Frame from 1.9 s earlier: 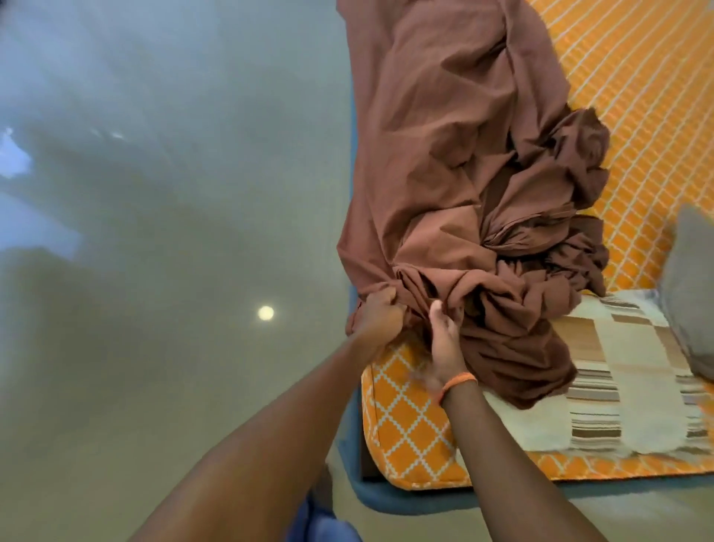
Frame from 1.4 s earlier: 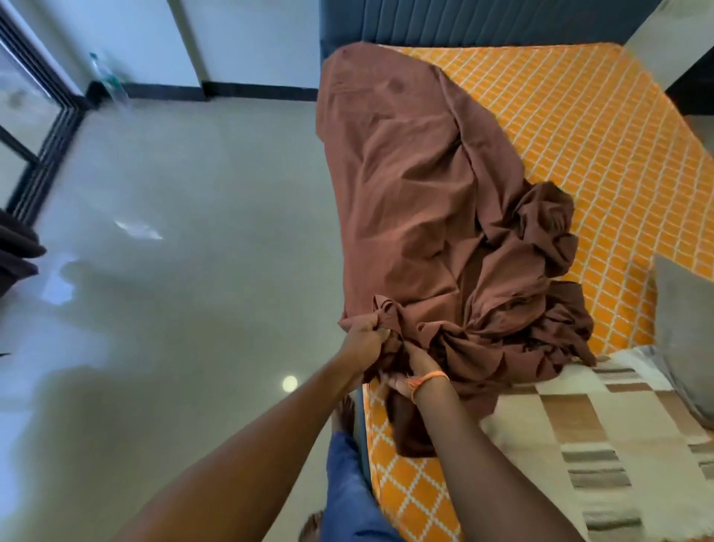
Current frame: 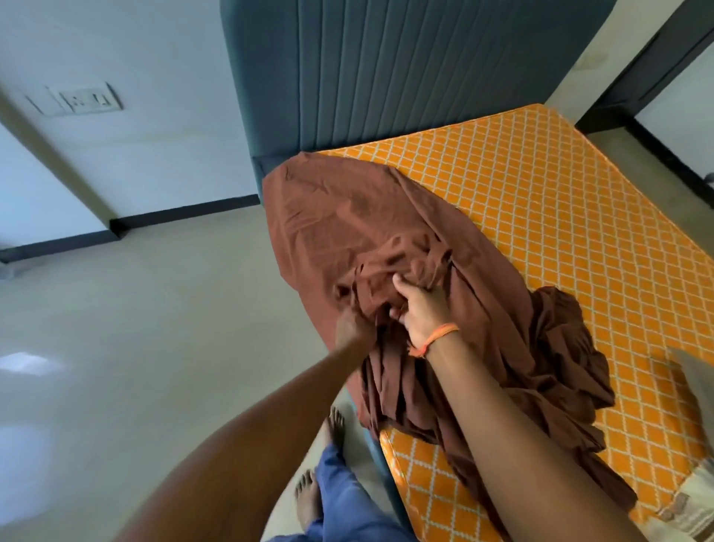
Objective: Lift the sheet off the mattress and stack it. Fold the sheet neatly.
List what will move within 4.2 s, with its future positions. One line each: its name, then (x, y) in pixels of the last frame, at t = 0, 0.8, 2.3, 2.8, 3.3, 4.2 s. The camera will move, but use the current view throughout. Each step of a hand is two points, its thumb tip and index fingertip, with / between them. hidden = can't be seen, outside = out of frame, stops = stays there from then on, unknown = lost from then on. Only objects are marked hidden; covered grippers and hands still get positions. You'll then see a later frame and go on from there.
brown bed sheet: (446, 313) (392, 203) (373, 176) (406, 158) (446, 228) (471, 234)
left hand: (371, 307)/(362, 297) (323, 192)/(319, 191) unknown
right hand: (390, 276)/(394, 275) (360, 206)/(370, 202) (352, 163)/(351, 171) (386, 155)/(386, 170) (496, 64)/(487, 98) (417, 144)/(424, 158)

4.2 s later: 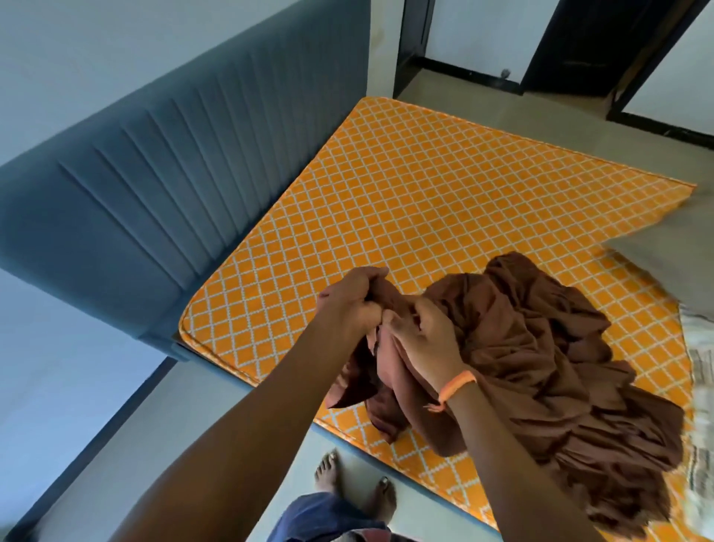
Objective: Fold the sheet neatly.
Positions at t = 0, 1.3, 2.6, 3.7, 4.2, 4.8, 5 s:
brown bed sheet: (508, 374) (609, 399) (666, 451) (676, 434) (681, 472) (687, 469) (698, 481)
left hand: (387, 276)/(387, 277) (457, 285)/(456, 323) (506, 361)/(491, 357) (548, 355)/(510, 317) (610, 380)/(610, 392) (530, 443)/(476, 368) (522, 432)/(531, 421)
right hand: (378, 311)/(388, 309) (505, 331)/(493, 288) (635, 341)/(649, 354) (606, 333)/(639, 361) (585, 370)/(583, 367) (552, 389)/(571, 416) (564, 441)/(542, 426)

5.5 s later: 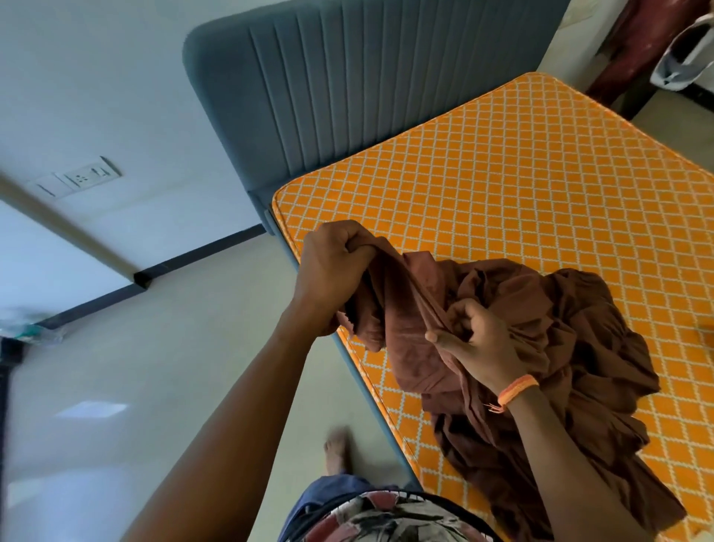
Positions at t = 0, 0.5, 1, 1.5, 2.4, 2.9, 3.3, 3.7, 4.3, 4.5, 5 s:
brown bed sheet: (502, 369) (511, 383) (499, 377) (492, 377) (476, 373) (476, 364) (485, 381) (482, 368) (471, 357) (473, 357) (487, 367)
left hand: (364, 245)/(375, 245) (409, 306)/(419, 283) (339, 251)/(348, 254) (340, 288)/(353, 288) (349, 262)/(353, 269) (330, 244)/(323, 243) (369, 262)/(394, 252) (366, 243)/(399, 232) (337, 220)/(328, 244) (327, 213)/(332, 223) (390, 273)/(382, 247)
right hand: (428, 331)/(450, 327) (408, 293)/(402, 284) (458, 352)/(483, 352) (369, 300)/(383, 283) (386, 291)/(396, 272) (455, 280)/(441, 255) (416, 261)/(418, 244) (487, 309)/(481, 320) (507, 283)/(513, 270) (518, 291)/(517, 280) (516, 218)/(498, 226)

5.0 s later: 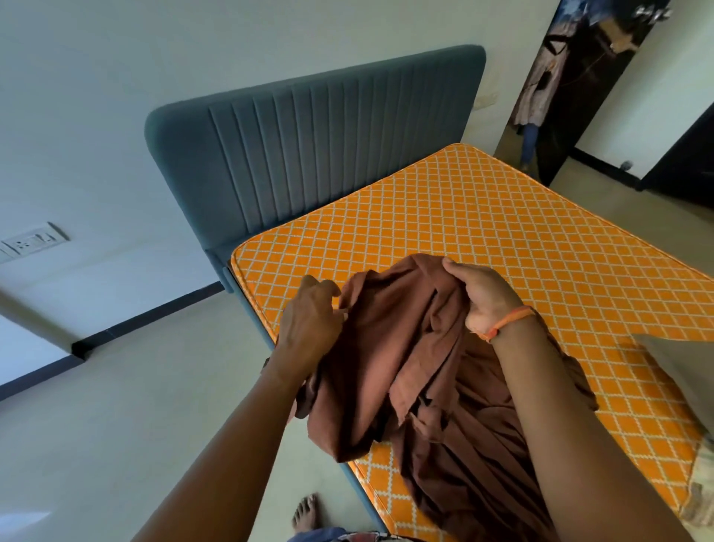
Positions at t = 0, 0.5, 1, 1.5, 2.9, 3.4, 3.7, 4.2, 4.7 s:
brown bed sheet: (435, 391) (443, 398) (437, 394) (455, 394) (436, 395) (432, 393) (439, 404) (440, 399) (436, 397)
left hand: (343, 313)/(334, 291) (432, 321)/(420, 269) (395, 303)/(402, 325) (379, 251)/(382, 260) (346, 222)/(334, 252) (308, 226)/(284, 260) (403, 284)/(376, 263) (413, 261)/(434, 266) (370, 261)/(360, 254)
right hand: (442, 259)/(430, 267) (438, 244)/(424, 254) (461, 229)/(443, 242) (409, 282)/(405, 290) (450, 337)/(440, 335) (479, 317)/(484, 315) (445, 292)/(435, 299) (446, 320)/(452, 333) (471, 328)/(461, 312)

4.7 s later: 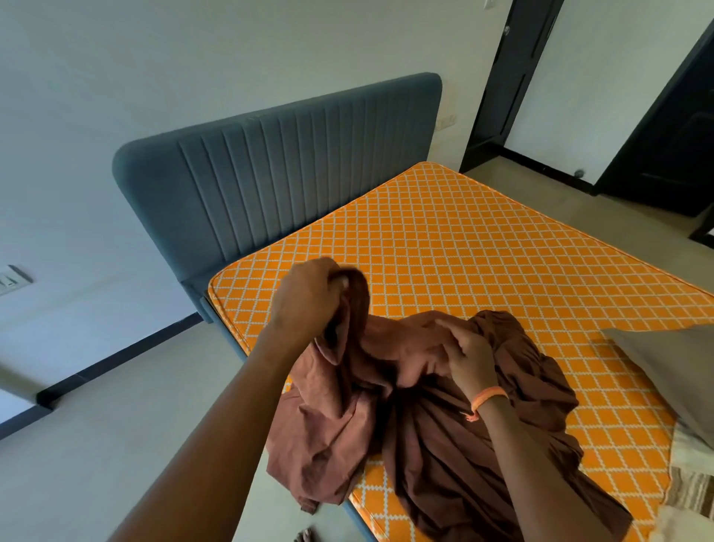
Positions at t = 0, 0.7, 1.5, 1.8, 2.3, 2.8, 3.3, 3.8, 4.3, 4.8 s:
brown bed sheet: (418, 408) (426, 406) (428, 412) (429, 400) (428, 400) (426, 395) (419, 393) (427, 402) (427, 405) (433, 407)
left hand: (344, 280)/(334, 274) (387, 270)/(407, 273) (386, 302)/(409, 302) (377, 270)/(407, 264) (365, 249)/(387, 256) (365, 257)/(388, 262) (375, 256)/(397, 259) (410, 329)/(403, 252) (415, 260)/(397, 287) (426, 266)/(413, 292)
right hand: (447, 336)/(436, 322) (468, 336)/(455, 335) (435, 306)/(432, 300) (477, 339)/(475, 352) (367, 359)/(390, 326) (370, 319)/(382, 322) (396, 347)/(391, 352) (393, 274)/(400, 291) (435, 330)/(440, 352) (430, 334)/(427, 334)

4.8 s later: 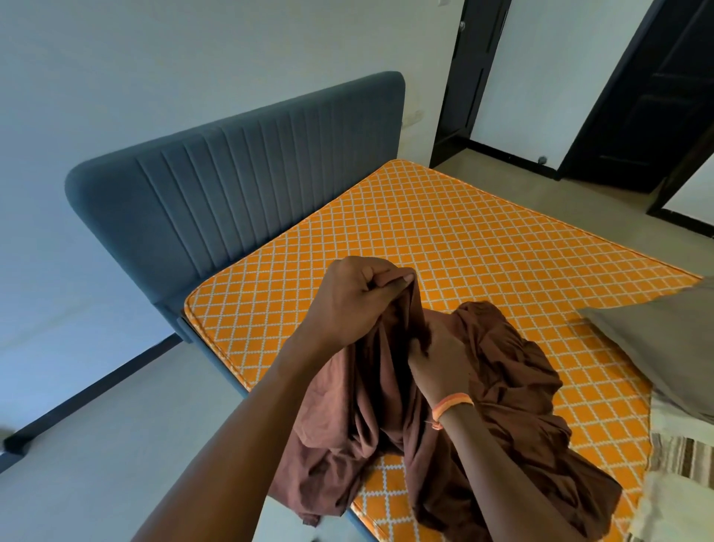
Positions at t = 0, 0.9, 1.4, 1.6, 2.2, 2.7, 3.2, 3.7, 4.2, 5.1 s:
brown bed sheet: (424, 413) (427, 402) (429, 399) (429, 399) (428, 394) (433, 405) (423, 394) (443, 409) (432, 397) (418, 394)
left hand: (404, 273)/(393, 300) (389, 310)/(402, 277) (368, 250)/(368, 275) (362, 258)/(361, 274) (412, 283)/(426, 277) (430, 282)/(438, 293) (371, 253)/(378, 265) (435, 307)/(444, 308) (390, 262)/(406, 263) (351, 255)/(362, 261)
right hand: (415, 337)/(412, 337) (414, 298)/(413, 307) (450, 373)/(463, 346) (438, 335)/(441, 336) (424, 302)/(425, 292) (437, 307)/(455, 284) (497, 376)/(490, 369) (451, 296)/(451, 300) (442, 372)/(485, 384) (447, 398)/(442, 382)

